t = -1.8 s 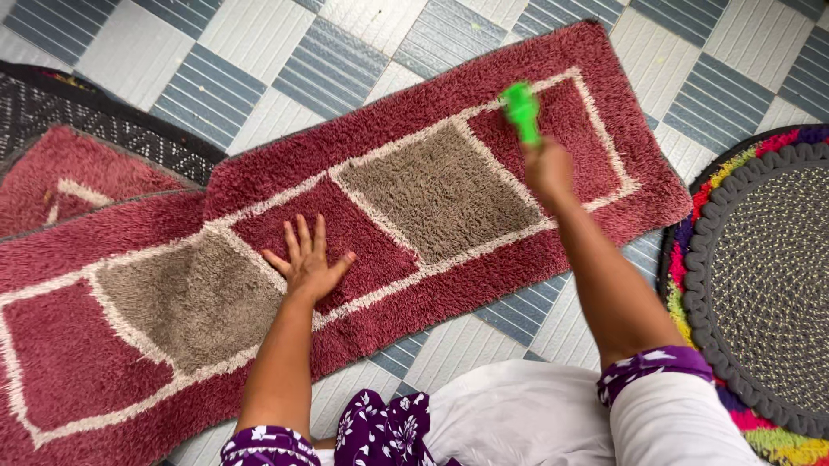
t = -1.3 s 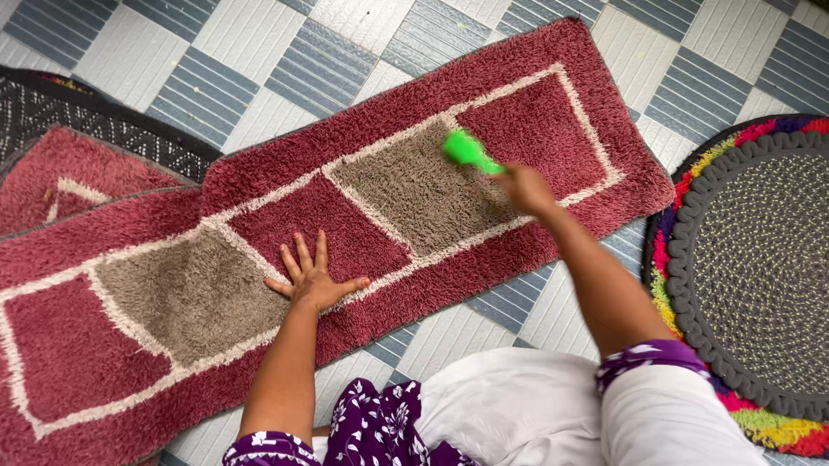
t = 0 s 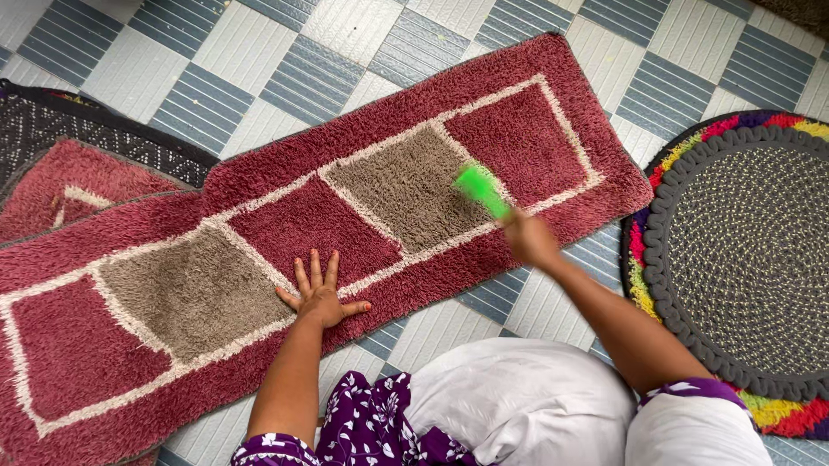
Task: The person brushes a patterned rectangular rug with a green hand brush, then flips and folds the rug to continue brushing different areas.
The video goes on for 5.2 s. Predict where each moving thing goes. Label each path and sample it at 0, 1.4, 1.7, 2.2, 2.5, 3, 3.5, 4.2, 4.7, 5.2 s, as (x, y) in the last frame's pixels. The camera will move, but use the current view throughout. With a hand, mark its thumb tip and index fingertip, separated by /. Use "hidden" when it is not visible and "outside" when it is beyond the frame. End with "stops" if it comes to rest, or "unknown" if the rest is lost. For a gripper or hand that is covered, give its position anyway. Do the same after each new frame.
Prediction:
green hand brush: (494, 202) (582, 205) (623, 211) (619, 257) (604, 286) (580, 318) stops
long red runner rug with beige squares: (311, 236) (311, 236) (311, 236) (311, 236) (292, 251) (274, 284) (247, 304) (143, 332) outside (138, 374)
left hand: (371, 308)/(334, 251) (369, 300)/(330, 244) (364, 293)/(330, 248) (373, 306)/(358, 266) (365, 289)/(360, 272) (355, 285)/(352, 278) (364, 314)/(327, 304) (224, 324)/(206, 312) outside (143, 271)/(110, 254)
right hand: (507, 224)/(505, 223) (588, 223)/(587, 232) (617, 221)/(618, 233) (613, 262)/(604, 273) (602, 292)/(628, 291) (488, 255)/(490, 218) (489, 228)/(482, 214) (531, 217)/(527, 202) (824, 141)/(806, 143) (572, 128)/(582, 122)

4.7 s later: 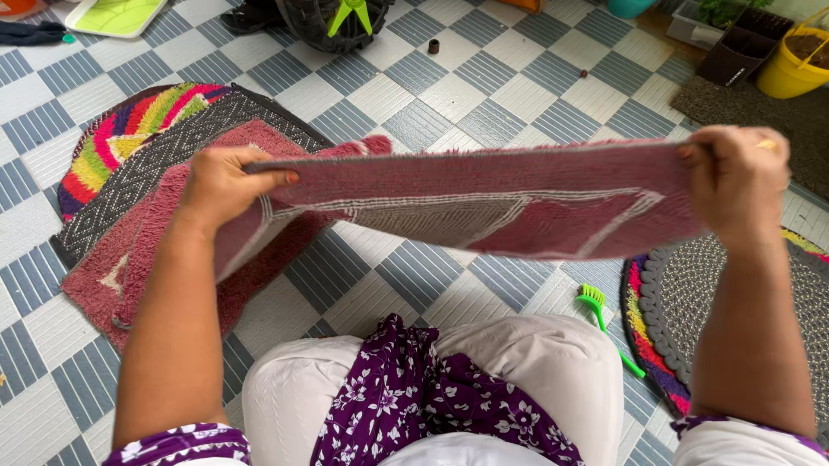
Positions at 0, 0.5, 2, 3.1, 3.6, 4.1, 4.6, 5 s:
long red runner rug with beige squares: (324, 194) (341, 223) (374, 248) (434, 231) (420, 236) (405, 244) (380, 216) (307, 225)
left hand: (288, 180)/(284, 167) (347, 184)/(329, 176) (326, 279)/(318, 263) (309, 263)/(289, 254) (264, 269)/(242, 255) (242, 258)/(236, 251) (121, 202)/(111, 199) (2, 203)/outside
right hand: (698, 153)/(694, 158) (595, 187)/(601, 187) (599, 272)/(611, 273) (488, 242)/(486, 241) (400, 245)/(424, 245) (402, 283)/(422, 272) (412, 186)/(422, 181) (340, 154)/(346, 148)

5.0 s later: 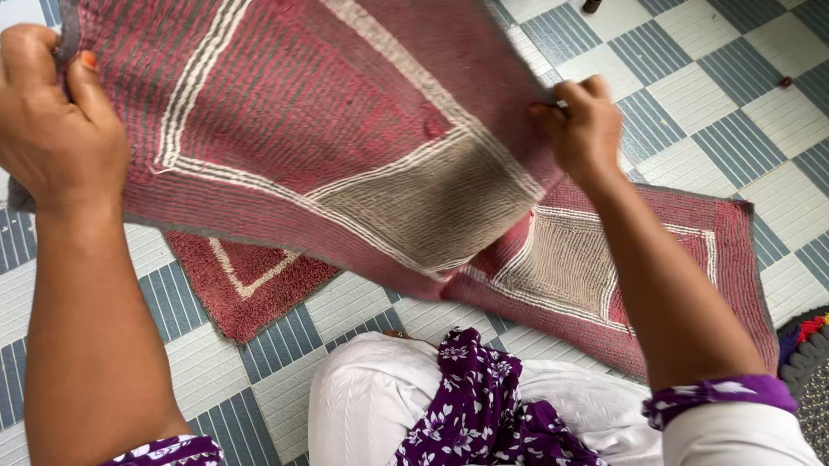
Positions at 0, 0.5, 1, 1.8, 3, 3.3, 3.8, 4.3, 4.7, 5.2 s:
green hand brush: (699, 439) (699, 439) (699, 439) (699, 439) outside (783, 313) (571, 218) (798, 286) (553, 220) (783, 268)
long red runner rug with beige squares: (490, 259) (451, 219) (498, 259) stops
left hand: (77, 82)/(63, 73) (115, 145)/(112, 137) (389, 280)/(385, 237) (548, 364)/(559, 313) (536, 312)/(530, 267) (517, 270)/(511, 235) (527, 258)/(517, 216) stops
right hand: (537, 113)/(549, 106) (528, 196)/(532, 188) (686, 351)/(695, 347) (668, 451)/(687, 446) outside (726, 317)/(715, 327) (544, 225)/(543, 230) (766, 292)/(759, 303) (533, 227)/(532, 231) (752, 276)/(746, 286)

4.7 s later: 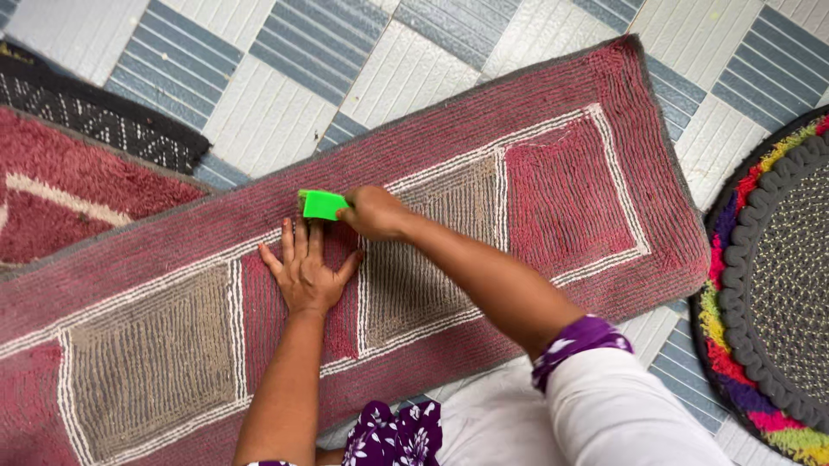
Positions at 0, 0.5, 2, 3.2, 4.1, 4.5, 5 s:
green hand brush: (338, 208) (627, 79) (388, 269) (495, 232) (423, 257) (608, 148) (564, 171)
left hand: (359, 252)/(314, 213) (359, 251)/(316, 211) (367, 296)/(323, 264) (382, 333)/(354, 296) (414, 328)/(371, 266) (414, 327)/(364, 260) (410, 322)/(357, 268)
right hand: (347, 207)/(356, 203) (619, 80)/(621, 94) (399, 275)/(394, 264) (494, 249)/(493, 239) (443, 272)/(448, 266) (616, 166)/(621, 158) (566, 192)/(569, 198)

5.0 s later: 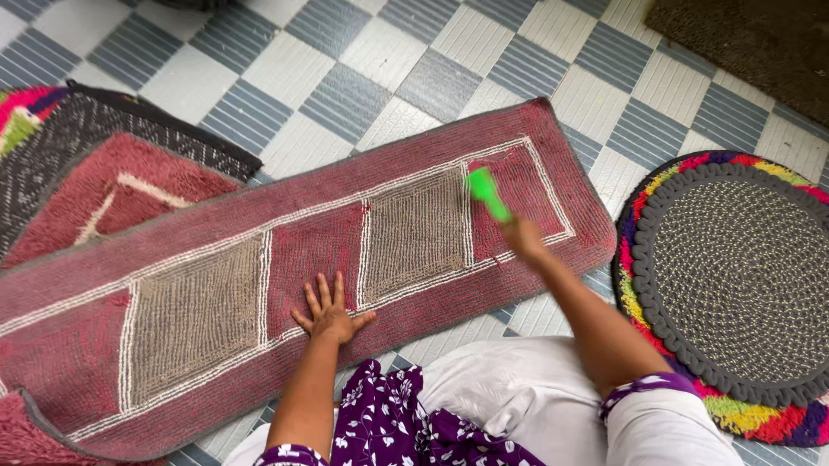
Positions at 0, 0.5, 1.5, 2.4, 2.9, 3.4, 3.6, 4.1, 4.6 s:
green hand brush: (496, 206) (463, 206) (396, 262) (408, 250) (559, 182) (523, 171) (430, 233) (575, 198) (430, 256)
left hand: (378, 319)/(338, 272) (376, 313)/(342, 275) (380, 311)/(342, 273) (378, 308)/(340, 271) (380, 304)/(343, 269) (381, 299)/(341, 264) (381, 300)/(341, 265) (381, 309)/(343, 272) (378, 306)/(339, 270)
right hand: (501, 222)/(506, 230) (477, 220)/(477, 217) (416, 267)/(423, 264) (430, 254)/(435, 252) (566, 196)/(572, 200) (523, 189)/(525, 198) (447, 246)/(449, 246) (580, 210)/(585, 220) (447, 264)/(444, 260)

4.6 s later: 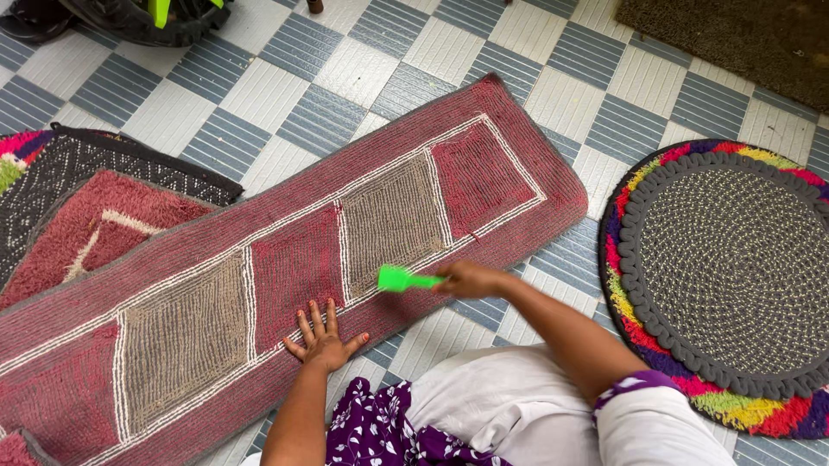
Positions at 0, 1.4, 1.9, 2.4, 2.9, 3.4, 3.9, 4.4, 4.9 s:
green hand brush: (418, 281) (488, 237) (530, 218) (481, 241) (503, 225) (479, 230) (540, 206) (356, 244) (324, 226)
left hand: (370, 335)/(329, 300) (369, 340)/(325, 302) (372, 339)/(328, 302) (373, 342)/(328, 307) (375, 343)/(331, 306) (373, 344)/(330, 307) (374, 356)/(337, 314) (327, 358)/(288, 314) (327, 363)/(293, 308)
right hand: (436, 289)/(433, 283) (505, 251)/(507, 250) (532, 234)/(536, 239) (497, 252)/(500, 252) (514, 241)/(516, 243) (495, 243)/(496, 245) (538, 220)/(540, 229) (373, 257)/(373, 263) (346, 230)/(346, 230)

